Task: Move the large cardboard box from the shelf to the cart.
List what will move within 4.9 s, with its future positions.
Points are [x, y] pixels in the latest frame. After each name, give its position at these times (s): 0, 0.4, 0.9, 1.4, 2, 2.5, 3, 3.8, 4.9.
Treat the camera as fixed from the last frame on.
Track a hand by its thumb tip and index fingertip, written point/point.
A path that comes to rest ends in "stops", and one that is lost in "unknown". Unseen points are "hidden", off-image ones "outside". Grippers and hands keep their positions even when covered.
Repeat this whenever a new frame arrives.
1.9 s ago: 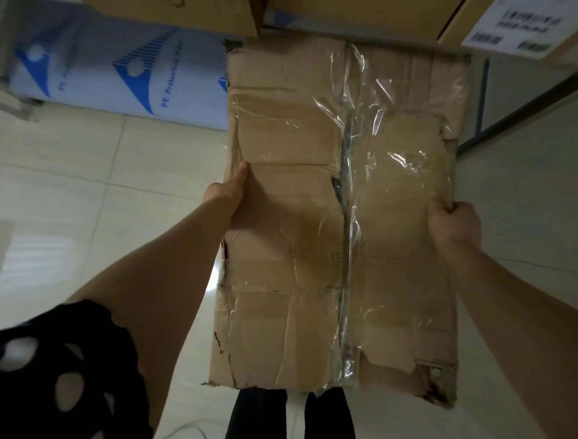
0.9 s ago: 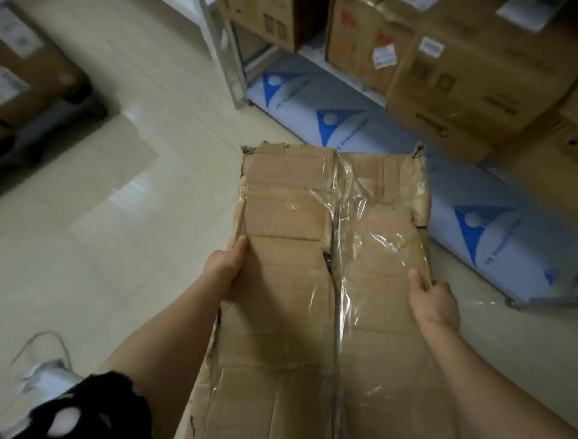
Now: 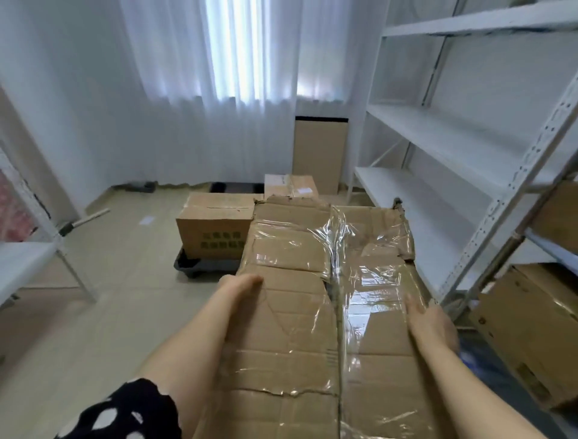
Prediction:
large worn taped cardboard box: [330, 321] [240, 237] [169, 186] [139, 148] [118, 137] [126, 127] [166, 126] [205, 154] [219, 175]
left hand: [263, 277]/[249, 283] [182, 219]/[174, 232] [113, 172]/[111, 189] [91, 133]/[88, 142] [82, 120]/[78, 129] [96, 112]/[91, 121] [148, 110]/[145, 118] [211, 141]/[209, 145] [218, 166]/[216, 168]
right hand: [411, 293]/[423, 317] [289, 207]/[300, 222] [204, 155]/[215, 168] [170, 129]/[177, 139] [147, 124]/[154, 133] [153, 117]/[158, 124] [189, 119]/[193, 128] [214, 158]/[213, 165] [214, 179]/[214, 187]

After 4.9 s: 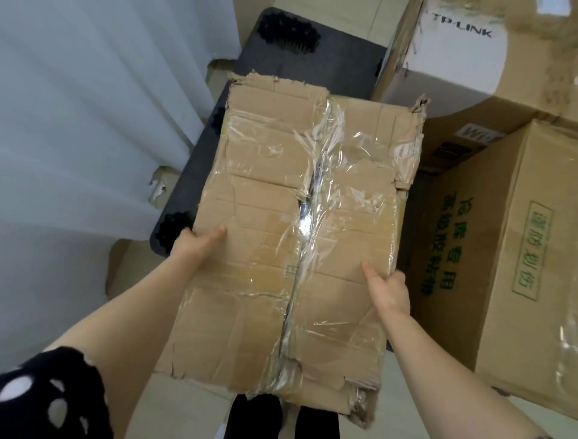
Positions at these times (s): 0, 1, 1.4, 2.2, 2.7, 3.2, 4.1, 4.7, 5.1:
large worn taped cardboard box: [298, 235] [283, 198] [272, 126] [278, 107] [311, 46] [316, 35] stops
left hand: [225, 224]/[196, 230] [171, 283]/[201, 317] [172, 195]/[162, 213] [166, 173]/[156, 198] [204, 117]/[192, 128] [216, 107]/[205, 110] [214, 113]/[203, 107] [242, 120]/[232, 83] [354, 105]/[355, 35]
right hand: [365, 262]/[387, 271] [348, 231]/[387, 211] [319, 227]/[345, 206] [329, 239]/[343, 244] [353, 169]/[353, 179] [362, 150]/[360, 160] [366, 143]/[359, 158] [374, 140]/[393, 136] outside

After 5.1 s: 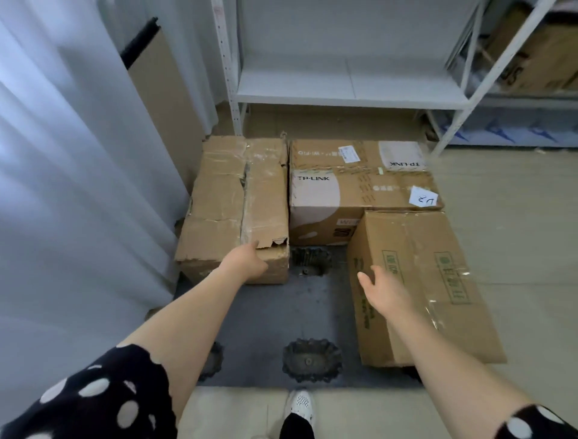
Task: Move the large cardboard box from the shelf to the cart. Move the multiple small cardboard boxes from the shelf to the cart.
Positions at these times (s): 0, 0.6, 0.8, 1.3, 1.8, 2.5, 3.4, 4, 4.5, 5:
medium cross-taped cardboard box: [535, 56] [535, 56] [535, 56] [535, 56] [535, 56] [535, 56] [535, 56] [541, 62] [546, 68] [542, 71]
left hand: [261, 263]/[256, 238] [450, 259]/[431, 224] [516, 262]/[493, 227] outside outside outside outside [570, 27]/[555, 30] outside/[568, 53] [565, 36]/[553, 43]
right hand: [361, 270]/[373, 265] [572, 279]/[573, 275] outside outside outside outside outside outside outside outside

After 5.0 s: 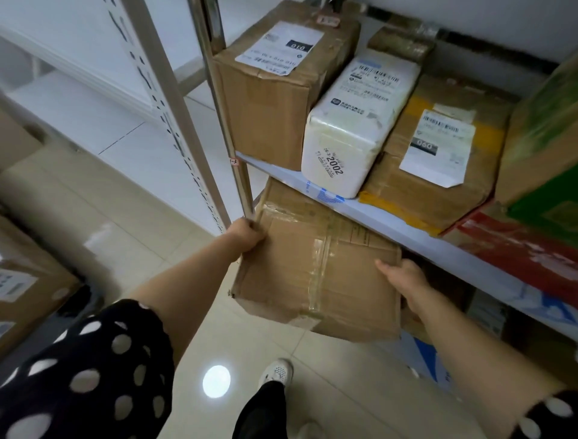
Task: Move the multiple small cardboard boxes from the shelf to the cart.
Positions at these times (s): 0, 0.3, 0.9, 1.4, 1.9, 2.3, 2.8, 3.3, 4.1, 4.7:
medium cross-taped cardboard box: [321, 262] [320, 262] [308, 295] [226, 367] outside outside outside outside outside outside
left hand: [264, 232]/[255, 230] [272, 232]/[258, 221] [255, 276]/[226, 274] [123, 433]/[88, 430] outside unknown
right hand: [374, 260]/[388, 264] [361, 254]/[382, 249] [351, 312]/[361, 314] [269, 377]/[283, 357] outside outside outside unknown

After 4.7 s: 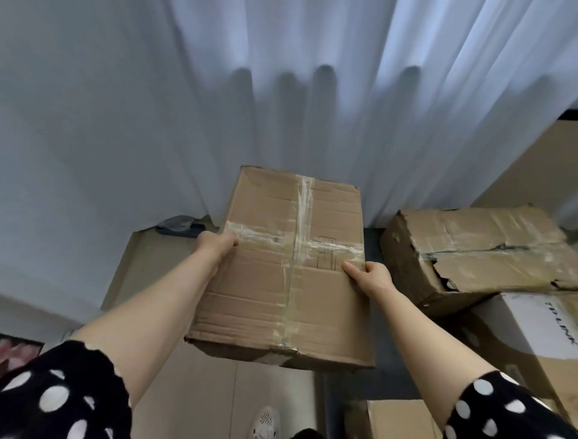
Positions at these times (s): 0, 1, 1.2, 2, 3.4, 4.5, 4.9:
medium cross-taped cardboard box: [294, 262] [354, 235] [359, 247] [372, 257] [383, 242] [393, 243] [393, 243]
left hand: [238, 242]/[223, 243] [320, 228]/[311, 223] [329, 241]/[321, 236] [343, 260]/[337, 264] [368, 249]/[357, 236] outside outside
right hand: [342, 262]/[350, 274] [386, 243]/[391, 247] [389, 256]/[393, 259] [393, 292]/[421, 315] [410, 279]/[427, 282] outside unknown

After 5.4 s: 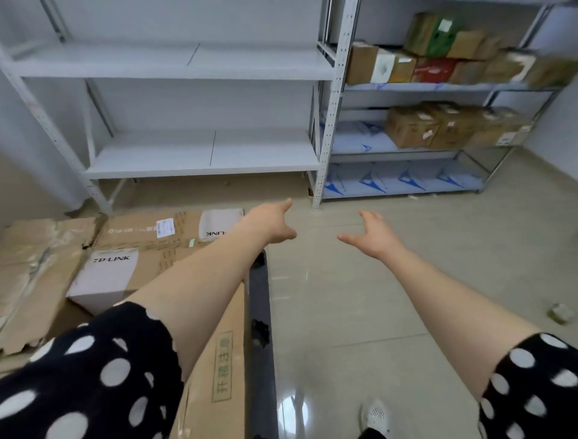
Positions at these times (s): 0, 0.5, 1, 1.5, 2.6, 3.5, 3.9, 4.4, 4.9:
small cardboard box with white shipping label: [411, 127] [411, 127] [411, 127] [411, 127] [414, 132] [406, 142] [406, 145] [409, 141] [385, 138]
left hand: [292, 231]/[290, 195] [416, 160]/[409, 139] [442, 117]/[439, 103] [446, 110]/[443, 102] [416, 123]/[414, 115] [406, 126]/[398, 131] [405, 128]/[400, 132] [418, 122]/[408, 128] [405, 120]/[395, 126]
right hand: [337, 235]/[362, 210] [449, 158]/[460, 150] [472, 116]/[482, 114] [476, 111]/[478, 112] [434, 120]/[430, 119] [428, 126]/[430, 130] [426, 127]/[427, 130] [437, 123]/[434, 124] [417, 121]/[412, 121]

